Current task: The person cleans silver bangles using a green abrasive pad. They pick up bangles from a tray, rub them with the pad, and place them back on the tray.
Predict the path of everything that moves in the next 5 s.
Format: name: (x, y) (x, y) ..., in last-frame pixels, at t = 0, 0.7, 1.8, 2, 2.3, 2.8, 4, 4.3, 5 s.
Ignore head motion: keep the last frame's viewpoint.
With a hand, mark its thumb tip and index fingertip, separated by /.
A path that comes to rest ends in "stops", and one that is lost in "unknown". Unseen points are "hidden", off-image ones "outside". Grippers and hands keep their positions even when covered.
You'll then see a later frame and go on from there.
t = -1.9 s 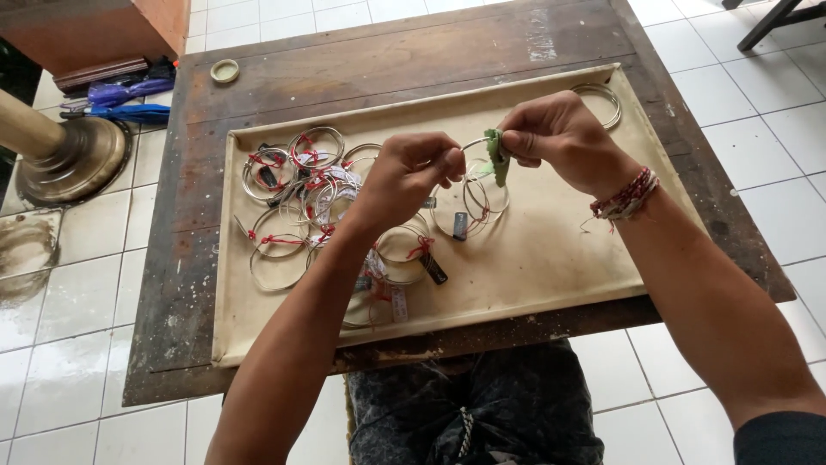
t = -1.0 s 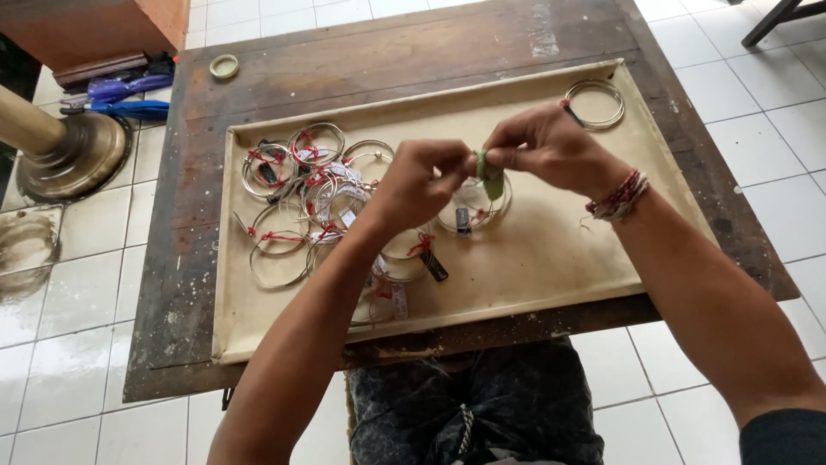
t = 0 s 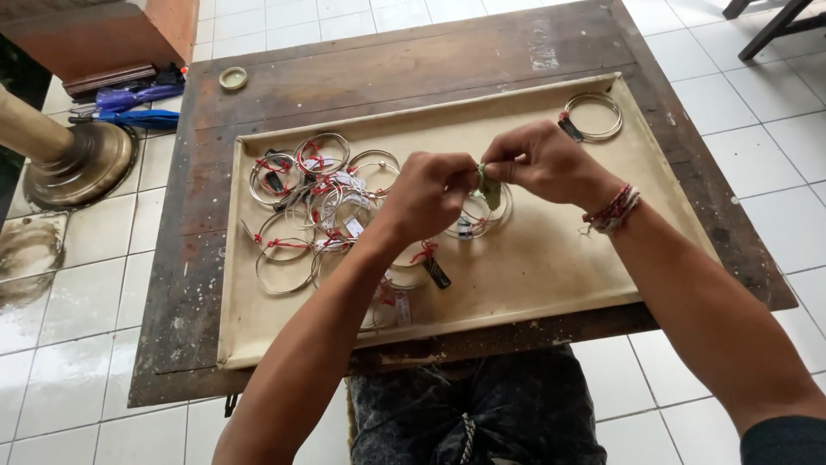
green abrasive pad: (489, 185) (491, 180) (498, 160) (492, 182) (496, 169) (501, 149) (501, 152) (488, 174) (489, 165)
bunch of silver bangles with black tag: (476, 205) (478, 204) (474, 194) (477, 207) (475, 201) (476, 188) (476, 192) (475, 206) (475, 203)
left hand: (470, 178)/(480, 186) (471, 180)/(480, 187) (468, 153)/(473, 166) (478, 177)/(483, 187) (472, 170)/(477, 178) (463, 149)/(474, 162) (464, 157)/(469, 167) (471, 169)/(480, 177) (475, 163)/(480, 169)
right hand: (479, 169)/(477, 174) (479, 168)/(476, 170) (499, 146)/(496, 153) (482, 168)/(480, 173) (491, 158)/(489, 163) (503, 133)/(500, 144) (505, 144)/(497, 146) (479, 165)/(475, 164) (481, 152)/(479, 161)

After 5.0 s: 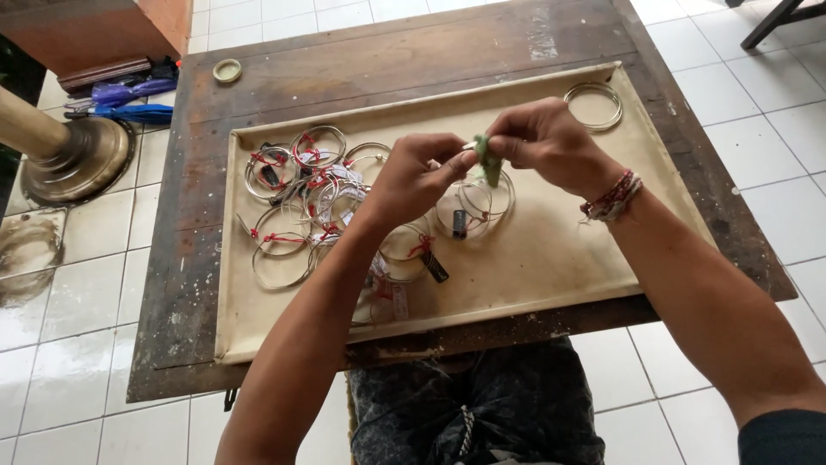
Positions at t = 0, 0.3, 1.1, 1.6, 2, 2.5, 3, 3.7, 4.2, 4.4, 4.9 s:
green abrasive pad: (488, 158) (495, 128) (472, 121) (471, 121) (466, 141) (475, 123) (464, 133) (476, 129) (465, 131) (478, 125) (465, 141)
bunch of silver bangles with black tag: (474, 196) (474, 177) (479, 195) (482, 182) (483, 197) (492, 175) (483, 191) (483, 181) (480, 186) (487, 176) (481, 194)
left hand: (474, 155)/(479, 162) (470, 155)/(474, 154) (486, 162)/(489, 175) (488, 159)/(496, 159) (476, 156)/(482, 174) (495, 172)/(494, 176) (479, 146)/(479, 173) (467, 142)/(474, 164) (470, 136)/(474, 168) (488, 157)/(488, 157) (475, 159)/(478, 178)
right hand: (480, 145)/(478, 153) (500, 114)/(494, 116) (476, 122)/(476, 124) (478, 121)/(480, 116) (462, 144)/(464, 146) (488, 115)/(493, 114) (484, 124)/(474, 129) (487, 123)/(486, 116) (477, 126)/(474, 133) (493, 115)/(491, 114) (473, 139)/(463, 149)

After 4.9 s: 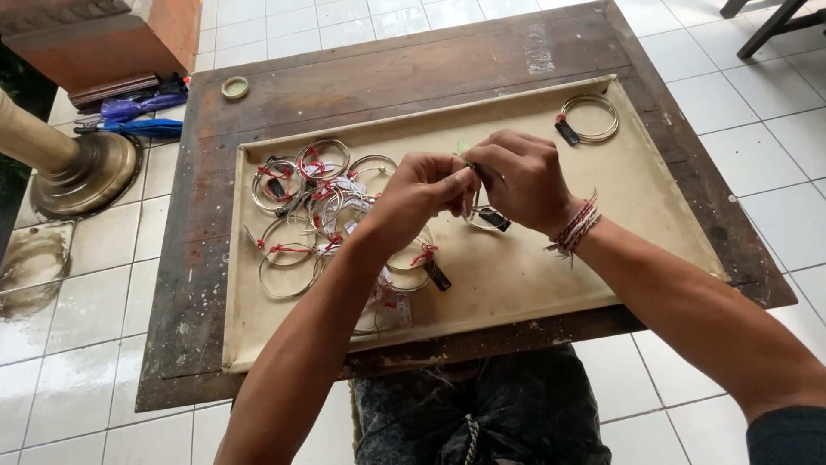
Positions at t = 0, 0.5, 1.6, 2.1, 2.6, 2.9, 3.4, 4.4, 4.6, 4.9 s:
green abrasive pad: (465, 154) (475, 146) (471, 146) (479, 135) (462, 152) (477, 141) (464, 152) (463, 142) stops
bunch of silver bangles with black tag: (481, 204) (486, 192) (486, 193) (492, 185) (485, 203) (488, 188) (483, 204) (483, 202) (483, 194) (483, 192)
left hand: (475, 171)/(477, 189) (479, 169)/(482, 177) (469, 162)/(476, 178) (480, 167)/(480, 177) (469, 167)/(472, 184) (475, 167)/(474, 176) (467, 166)/(472, 180) (474, 156)/(480, 182) (475, 163)/(484, 172) (473, 163)/(480, 178)
right hand: (472, 151)/(463, 161) (486, 140)/(487, 139) (485, 144)/(483, 136) (495, 129)/(495, 128) (475, 151)/(468, 162) (491, 137)/(493, 131) (474, 153)/(466, 161) (480, 140)/(475, 145) (489, 136)/(487, 130) (486, 142)/(487, 137)

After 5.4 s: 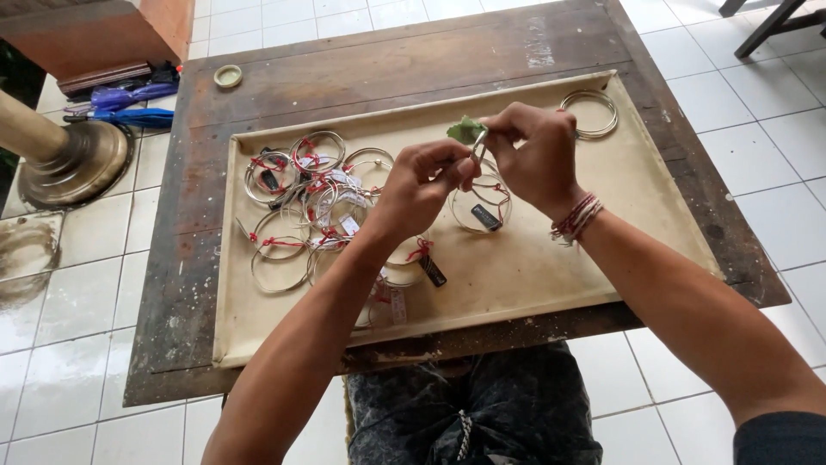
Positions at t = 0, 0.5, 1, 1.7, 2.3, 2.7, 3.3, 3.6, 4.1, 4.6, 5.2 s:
left hand: (473, 160)/(479, 172) (469, 153)/(474, 171) (477, 151)/(471, 183) (471, 159)/(473, 179) (480, 162)/(490, 163) (483, 163)/(489, 167) (471, 150)/(475, 175) (481, 158)/(490, 162) (475, 165)/(479, 180) (486, 171)/(497, 171) (491, 168)/(494, 170)
right hand: (482, 130)/(482, 125) (479, 140)/(482, 137) (486, 129)/(481, 125) (470, 142)/(464, 158) (480, 144)/(480, 146) (481, 147)/(486, 147) (473, 138)/(469, 148) (495, 121)/(497, 120) (467, 142)/(468, 153) (484, 137)/(483, 137) (496, 121)/(494, 116)

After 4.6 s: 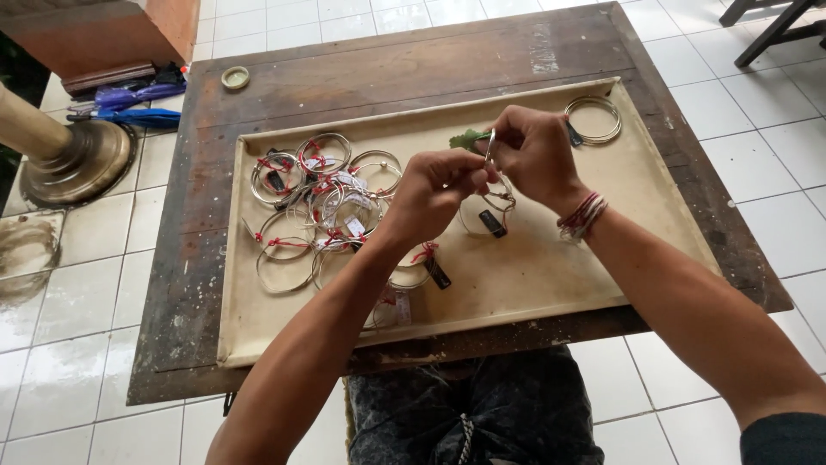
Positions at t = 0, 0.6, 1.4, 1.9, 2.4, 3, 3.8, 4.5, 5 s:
left hand: (492, 174)/(503, 174) (498, 171)/(501, 173) (492, 177)/(499, 191) (484, 160)/(488, 180) (490, 163)/(498, 178) (487, 163)/(489, 186) (489, 155)/(493, 176) (480, 161)/(487, 176) (480, 155)/(487, 172)
right hand: (490, 140)/(489, 140) (502, 124)/(500, 120) (491, 137)/(490, 135) (479, 145)/(474, 154) (498, 132)/(498, 124) (478, 140)/(475, 144) (490, 130)/(487, 128) (484, 140)/(476, 143) (491, 138)/(491, 131)

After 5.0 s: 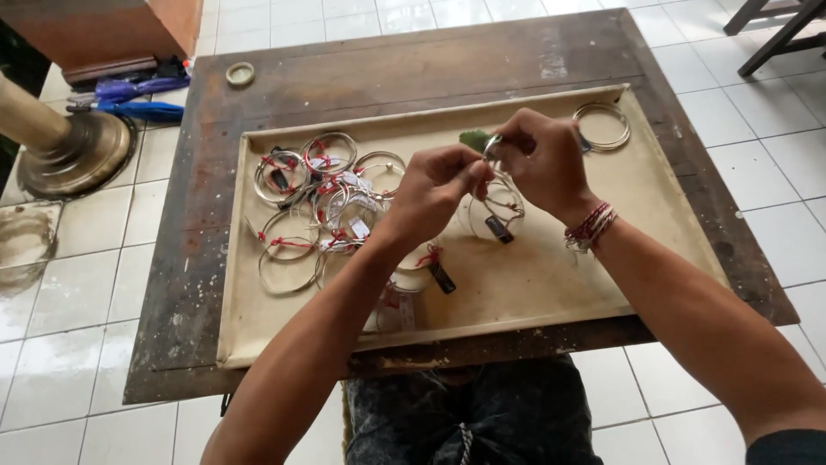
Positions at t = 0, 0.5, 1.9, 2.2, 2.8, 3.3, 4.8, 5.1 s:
green abrasive pad: (475, 139) (480, 147) (479, 157) (477, 147) (470, 152) (475, 149) (475, 150) (480, 154)
right hand: (497, 145)/(497, 138) (493, 145)/(492, 126) (489, 153)/(478, 155) (496, 148)/(492, 147) (488, 150)/(477, 157) (495, 154)/(490, 154) (491, 142)/(486, 144) (490, 159)/(488, 160)

